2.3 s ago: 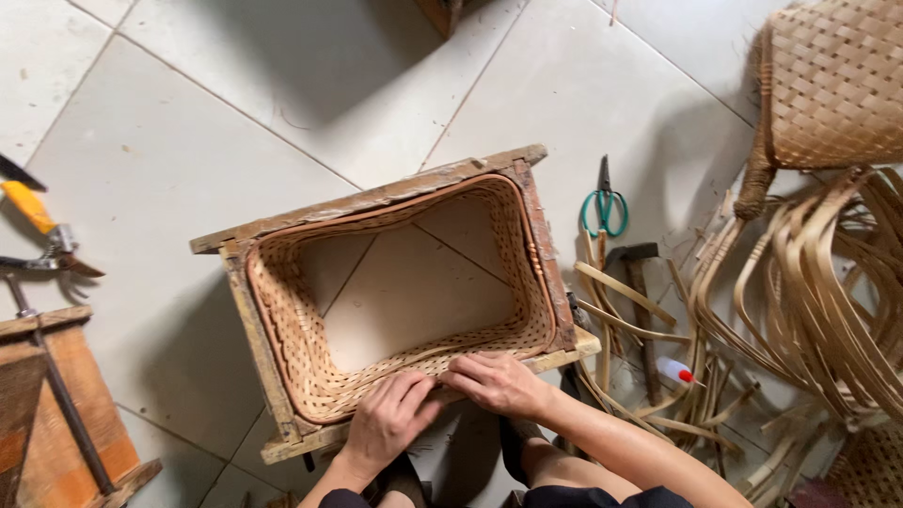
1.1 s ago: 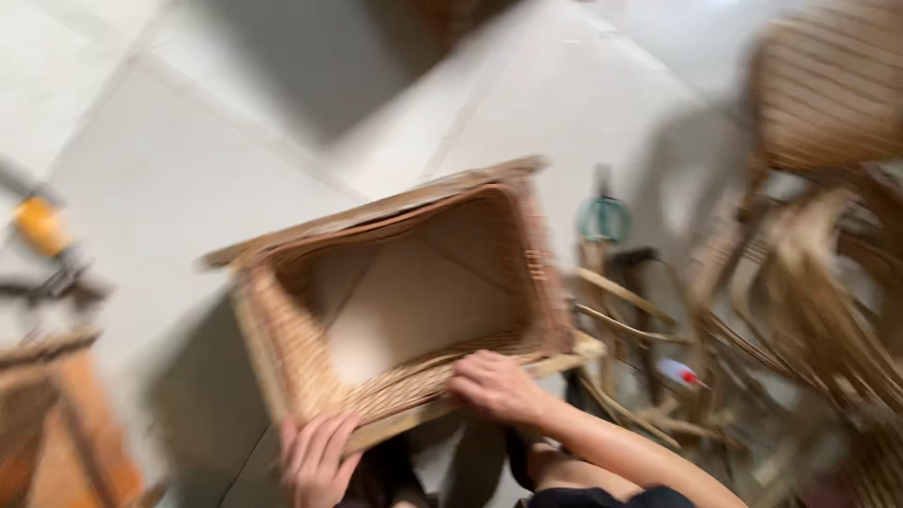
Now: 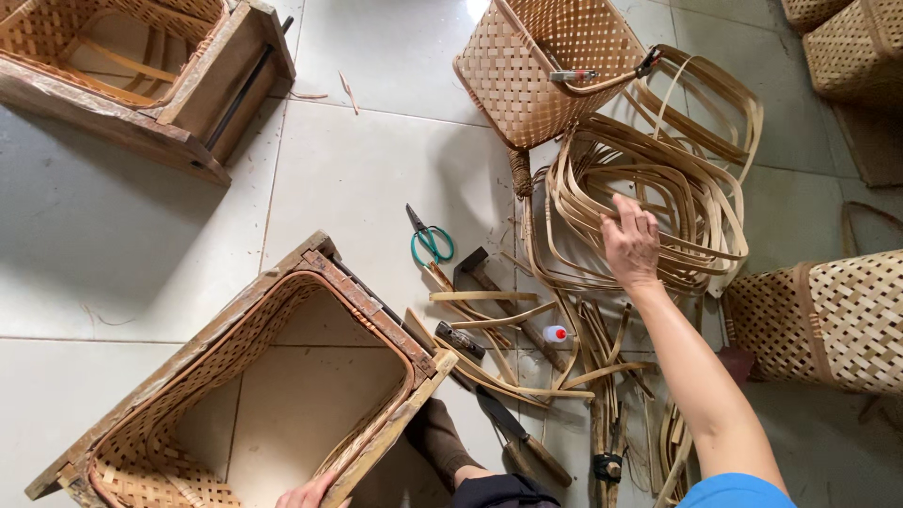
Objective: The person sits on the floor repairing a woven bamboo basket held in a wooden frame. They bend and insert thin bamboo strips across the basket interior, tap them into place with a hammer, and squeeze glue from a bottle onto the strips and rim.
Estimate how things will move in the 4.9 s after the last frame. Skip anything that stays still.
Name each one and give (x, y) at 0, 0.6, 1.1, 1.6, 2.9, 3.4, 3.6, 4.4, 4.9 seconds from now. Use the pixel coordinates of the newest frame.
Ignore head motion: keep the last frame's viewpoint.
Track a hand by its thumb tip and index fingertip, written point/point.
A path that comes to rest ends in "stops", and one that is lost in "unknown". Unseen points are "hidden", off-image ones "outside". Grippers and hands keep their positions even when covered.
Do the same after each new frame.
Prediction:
long curved bamboo strip: (571, 176) (570, 179) (605, 157) (383, 266) (269, 273) (255, 283) (247, 283) (250, 282) (200, 285)
left hand: (352, 491)/(336, 455) (353, 485)/(335, 453) (349, 495)/(333, 467) (334, 447)/(326, 414) outside outside outside outside outside
right hand: (602, 223)/(604, 218) (612, 230)/(619, 228) (648, 212)/(659, 212) (474, 344)/(467, 343) (365, 473)/(328, 476) (350, 489)/(316, 491) (347, 484)/(316, 488) (336, 475)/(315, 470) (326, 273)/(339, 269)

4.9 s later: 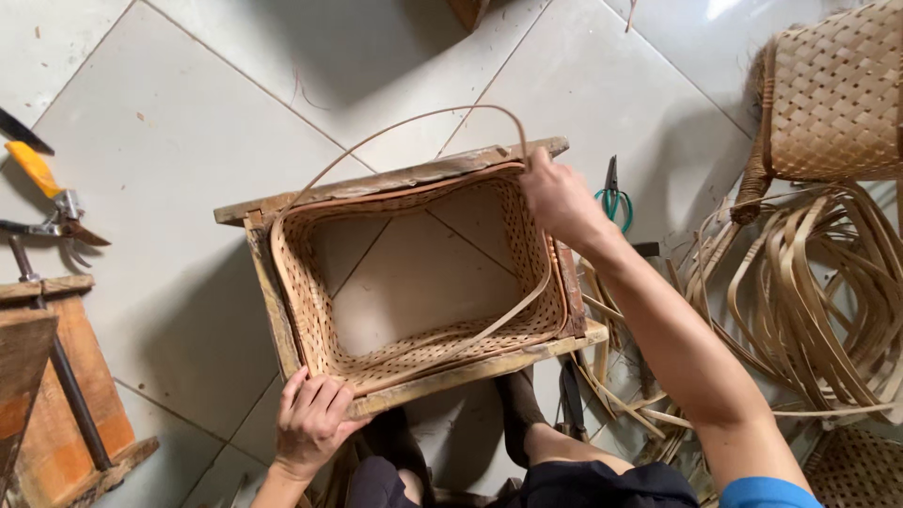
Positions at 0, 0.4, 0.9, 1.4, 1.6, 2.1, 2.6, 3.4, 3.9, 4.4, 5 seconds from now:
long curved bamboo strip: (416, 117) (406, 143) (403, 150) (406, 157) (406, 153) (409, 144) (407, 161) (407, 223) (407, 215) (408, 209) (409, 221)
left hand: (369, 414)/(348, 387) (370, 415)/(346, 386) (374, 412)/(346, 386) (377, 410)/(349, 381) (380, 402)/(353, 371) (388, 377)/(366, 341) (386, 398)/(365, 364) (412, 346)/(393, 309) (425, 214)/(434, 206) (428, 206)/(434, 202) (448, 215)/(440, 205)
right hand: (526, 178)/(535, 181) (540, 205)/(541, 202) (551, 362)/(534, 311) (555, 352)/(539, 320) (555, 348)/(539, 316) (556, 312)/(554, 310) (591, 370)/(565, 327) (433, 227)/(424, 216) (540, 229)/(565, 221) (561, 247)/(564, 230) (560, 237)/(561, 228)

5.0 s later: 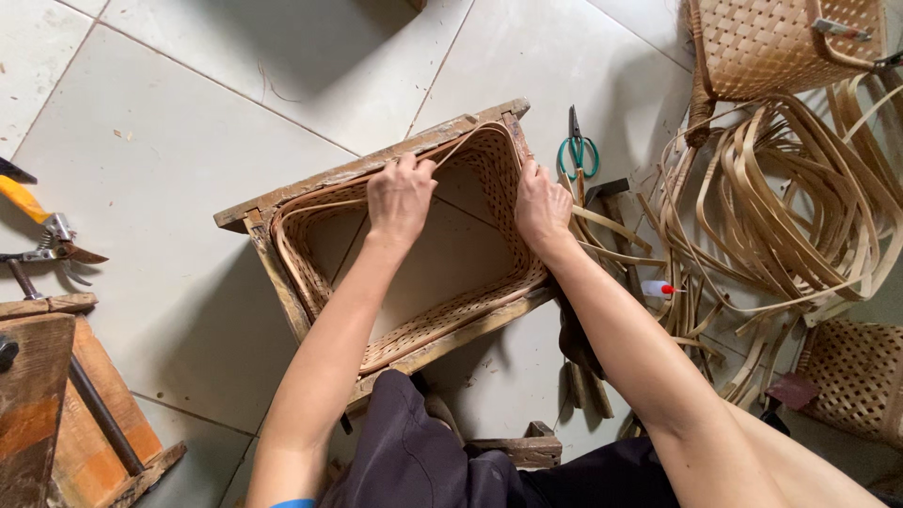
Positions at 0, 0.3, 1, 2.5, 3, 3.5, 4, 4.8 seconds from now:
long curved bamboo strip: (392, 195) (394, 195) (396, 206) (412, 212) (415, 219) (404, 201) (402, 188) (397, 191)
left hand: (428, 180)/(419, 171) (424, 164)/(426, 178) (426, 191)/(428, 198) (300, 252)/(267, 262) (306, 254)/(271, 265) (303, 252)/(273, 262) (352, 224)/(332, 200) (453, 181)/(402, 156)
right hand: (536, 186)/(535, 178) (534, 175)/(533, 174) (523, 179)/(532, 175) (428, 211)/(429, 207) (437, 216)/(437, 212) (412, 196)/(418, 193) (524, 187)/(497, 168) (506, 330)/(503, 309)

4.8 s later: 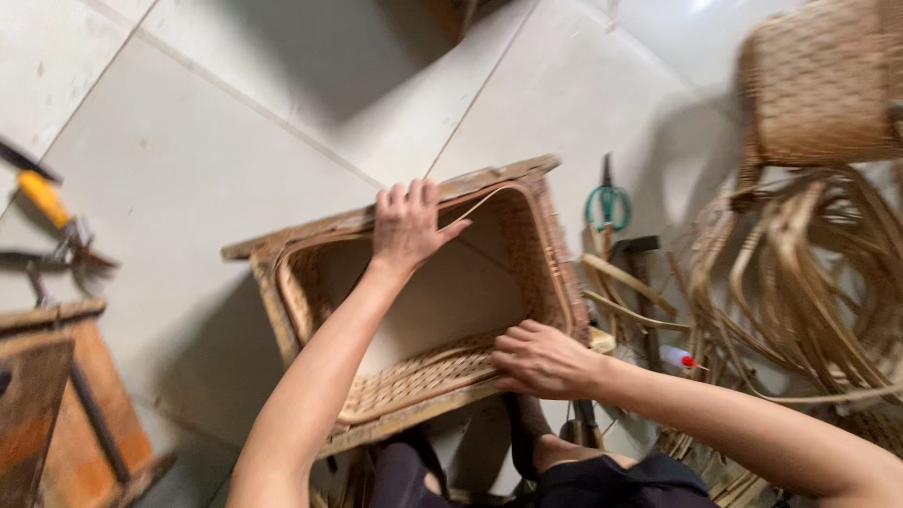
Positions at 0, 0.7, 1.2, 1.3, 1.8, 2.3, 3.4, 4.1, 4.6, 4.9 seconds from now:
large knife with long wooden handle: (587, 428) (587, 428) (587, 428) (587, 428) (587, 428) (587, 428) (651, 385) (651, 392) (666, 376) (624, 369)
left hand: (471, 225)/(423, 193) (486, 225)/(437, 190) (478, 215)/(433, 186) (462, 236)/(435, 185) (472, 376)/(466, 363) (457, 382)/(457, 366) (464, 381)/(461, 371) (464, 384)/(462, 373) (465, 383)/(464, 373) (492, 310)/(493, 301)
right hand: (506, 389)/(506, 364) (430, 387)/(443, 372) (426, 385)/(431, 366) (454, 379)/(449, 355) (551, 352)/(570, 335) (558, 329)/(545, 311) (566, 383)/(549, 334) (566, 381)/(550, 344) (582, 380)/(561, 337) (573, 300)/(582, 302)

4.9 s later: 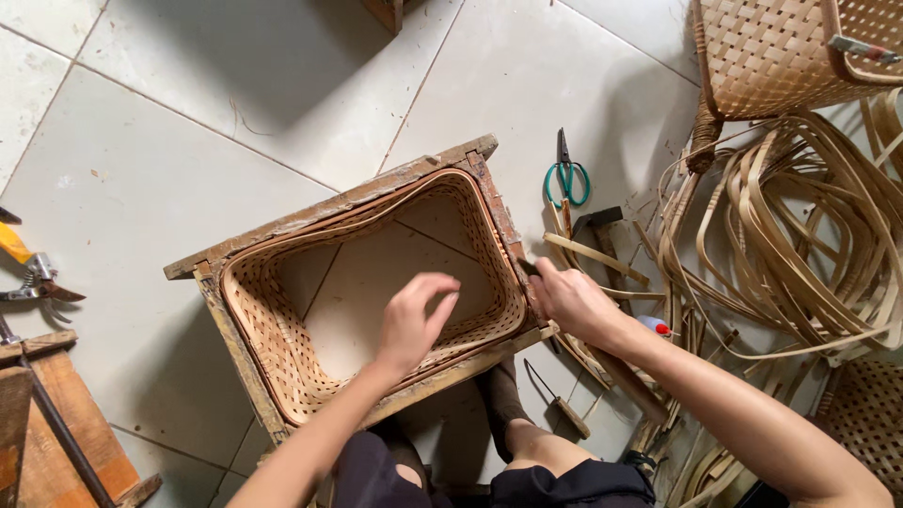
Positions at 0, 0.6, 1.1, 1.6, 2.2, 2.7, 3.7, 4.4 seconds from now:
woven basket in wooden frame: (372, 296) (372, 296) (372, 296) (372, 296) (372, 296) (372, 296) (382, 295) (359, 213)
long curved bamboo strip: (356, 226) (354, 230) (354, 232) (352, 230) (351, 230) (344, 232) (405, 233) (405, 233)
large knife with long wooden handle: (593, 343) (602, 328) (595, 318) (575, 292) (567, 265) (567, 232) (608, 292) (552, 369)
left hand: (451, 298)/(452, 289) (498, 224)/(464, 221) (489, 198)/(448, 200) (492, 197)/(463, 216) (434, 198)/(425, 182) (408, 201)/(419, 182) (276, 391)/(201, 386) (261, 319)/(227, 261)
right hand: (535, 279)/(546, 280) (530, 281)/(528, 287) (525, 262)/(537, 262) (508, 237)/(512, 239) (497, 201)/(511, 205) (489, 191)/(493, 200) (612, 222)/(607, 229) (537, 353)/(543, 347)

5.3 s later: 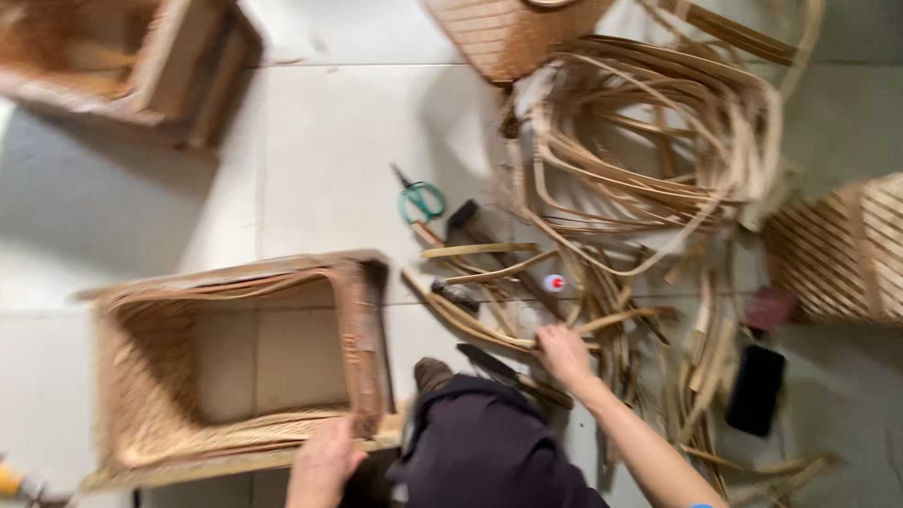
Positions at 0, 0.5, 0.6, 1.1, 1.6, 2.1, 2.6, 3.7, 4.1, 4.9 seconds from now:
woven basket in wooden frame: (240, 370) (299, 385) (296, 386) (264, 412) (277, 398) (284, 395) (314, 384) stops
short flat bamboo stick: (600, 325) hidden hidden hidden (249, 340) (255, 328) (291, 341) (297, 350) (281, 393) (239, 440)
left hand: (363, 455)/(352, 412) (413, 414)/(398, 388) (407, 388)/(398, 371) (377, 367)/(358, 329) (357, 345)/(352, 330) (358, 341)/(360, 335) (350, 339)/(344, 329) (353, 343)/(357, 329) (339, 373)/(352, 360) (316, 403)/(313, 388)
right hand: (529, 352)/(535, 333) (568, 367)/(567, 361) (576, 342)/(575, 338) (181, 265)/(177, 275) (119, 358)/(140, 339) (161, 336)/(167, 317) (229, 338)/(218, 330) (223, 344)/(224, 338) (177, 333)/(190, 352) (184, 359)/(186, 359)

